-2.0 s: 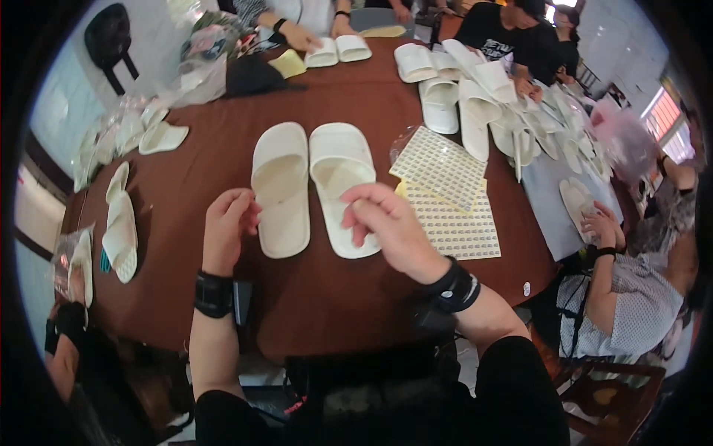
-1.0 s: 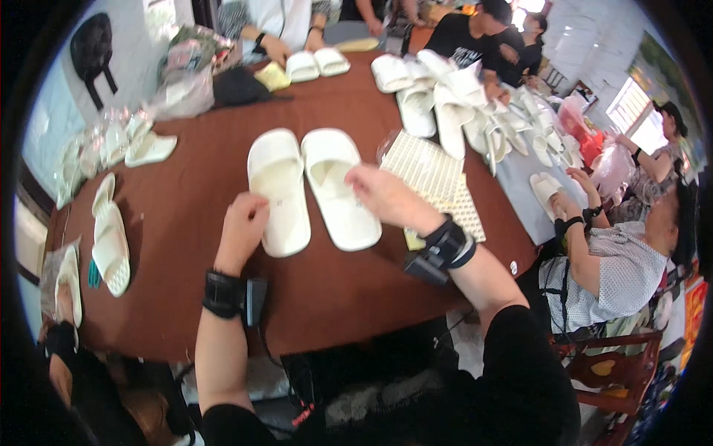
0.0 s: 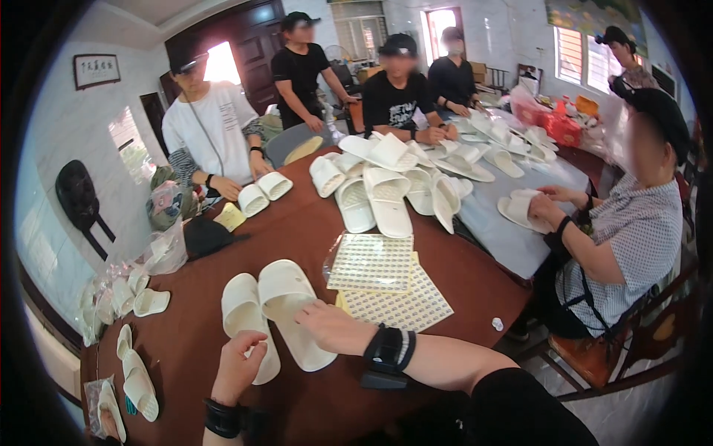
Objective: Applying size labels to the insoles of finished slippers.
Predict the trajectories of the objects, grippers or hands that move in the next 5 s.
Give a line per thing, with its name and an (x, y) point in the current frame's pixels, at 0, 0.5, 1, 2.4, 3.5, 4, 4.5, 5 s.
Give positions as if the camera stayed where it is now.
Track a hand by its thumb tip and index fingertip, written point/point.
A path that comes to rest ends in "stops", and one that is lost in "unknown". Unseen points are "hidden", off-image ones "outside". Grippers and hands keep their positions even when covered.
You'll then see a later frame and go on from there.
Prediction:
white slide slipper (left-foot): (247, 323) (251, 318) (249, 317) (259, 354) (252, 340) stops
left hand: (262, 344)/(261, 335) (258, 310)/(240, 284) (260, 303)/(246, 273) (284, 304)/(271, 281) (294, 371)/(291, 354) (306, 354)/(308, 343) (302, 352)/(308, 336) (306, 355)/(314, 338)

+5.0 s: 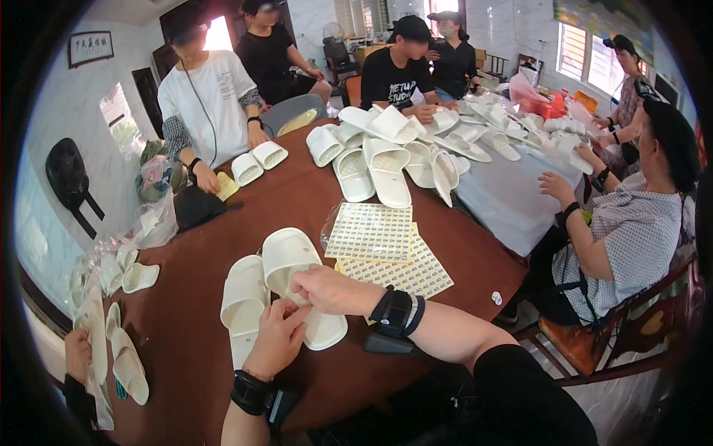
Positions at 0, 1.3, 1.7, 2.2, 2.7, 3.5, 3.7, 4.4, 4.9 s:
right hand: (307, 298)/(300, 292) (311, 318)/(303, 311) (312, 315)/(304, 310) (317, 313)/(307, 311) stops

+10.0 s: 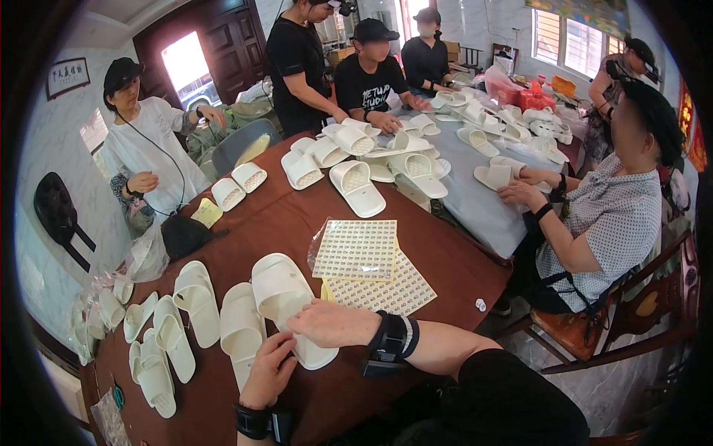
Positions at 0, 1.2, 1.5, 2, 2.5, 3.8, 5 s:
left hand: (293, 361)/(294, 343) (295, 361)/(295, 342) (295, 362)/(295, 343) (295, 362)/(295, 343) (295, 362)/(296, 343) (291, 353)/(292, 338) (222, 328)/(223, 325)
right hand: (307, 330)/(302, 328) (307, 330)/(303, 329) (307, 331)/(302, 329) (308, 331)/(301, 330) (307, 332)/(301, 331) (309, 323)/(307, 321) (338, 332)/(315, 324)

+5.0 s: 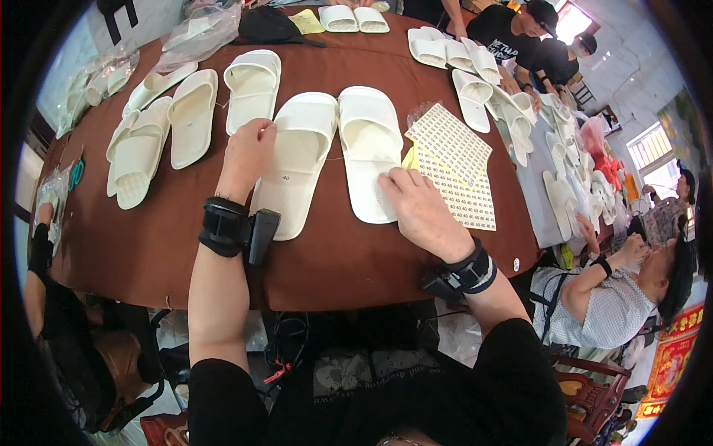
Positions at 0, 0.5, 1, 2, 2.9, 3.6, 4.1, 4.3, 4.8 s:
white slide slipper (left-foot): (293, 165) (293, 165) (293, 165) (293, 165) (293, 165) (312, 167) (314, 161) (312, 155) (322, 144)
white slide slipper (right-foot): (372, 154) (372, 154) (372, 154) (372, 154) (372, 154) (368, 154) (374, 155) (374, 156) (401, 137)
left hand: (270, 126)/(269, 125) (269, 127)/(268, 127) (266, 133)/(267, 134) (267, 133)/(268, 133) (277, 135)/(276, 133) (286, 150)/(281, 128) (283, 147)/(285, 118) (282, 145)/(282, 114) (280, 136)/(284, 104)
right hand: (402, 202)/(385, 179) (408, 201)/(392, 182) (393, 199)/(390, 190) (387, 199)/(387, 192) (395, 192)/(394, 189) (399, 132)/(392, 113) (383, 137)/(374, 96) (382, 137)/(374, 94) (415, 120)/(414, 61)

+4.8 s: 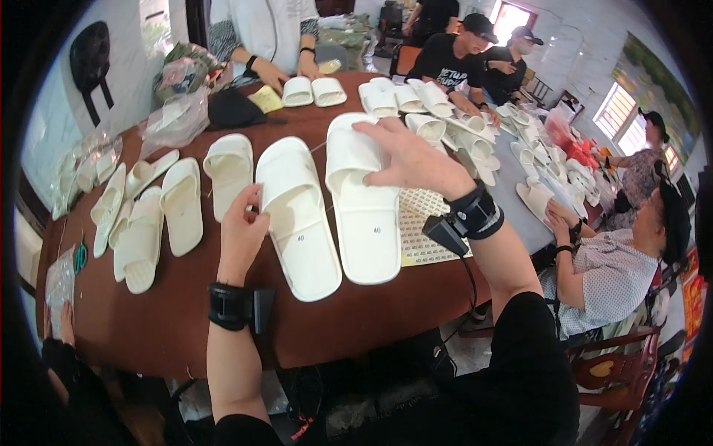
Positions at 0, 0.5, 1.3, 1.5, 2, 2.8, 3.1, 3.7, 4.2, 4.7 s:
white slide slipper (left-foot): (297, 219) (312, 242) (300, 237) (303, 237) (315, 230) (362, 246) (398, 255) (419, 270) (433, 173) (439, 124)
white slide slipper (right-foot): (363, 197) (390, 251) (364, 230) (364, 228) (365, 216) (404, 213) (432, 213) (443, 224) (459, 137) (452, 114)
left hand: (262, 216)/(259, 188) (277, 226)/(279, 202) (271, 220)/(265, 207) (269, 218)/(264, 206) (269, 212)/(272, 201) (275, 220)/(284, 199) (297, 242)/(308, 216) (312, 263)/(324, 242) (300, 240)/(310, 230) (297, 236)/(304, 230)
right hand: (371, 180)/(359, 126) (387, 234)/(366, 182) (348, 223)/(340, 208) (337, 234)/(331, 221) (314, 213)/(319, 202) (356, 220)/(349, 203) (384, 222)/(373, 211) (388, 245)/(375, 237) (436, 147)/(426, 137) (445, 144)/(442, 136)

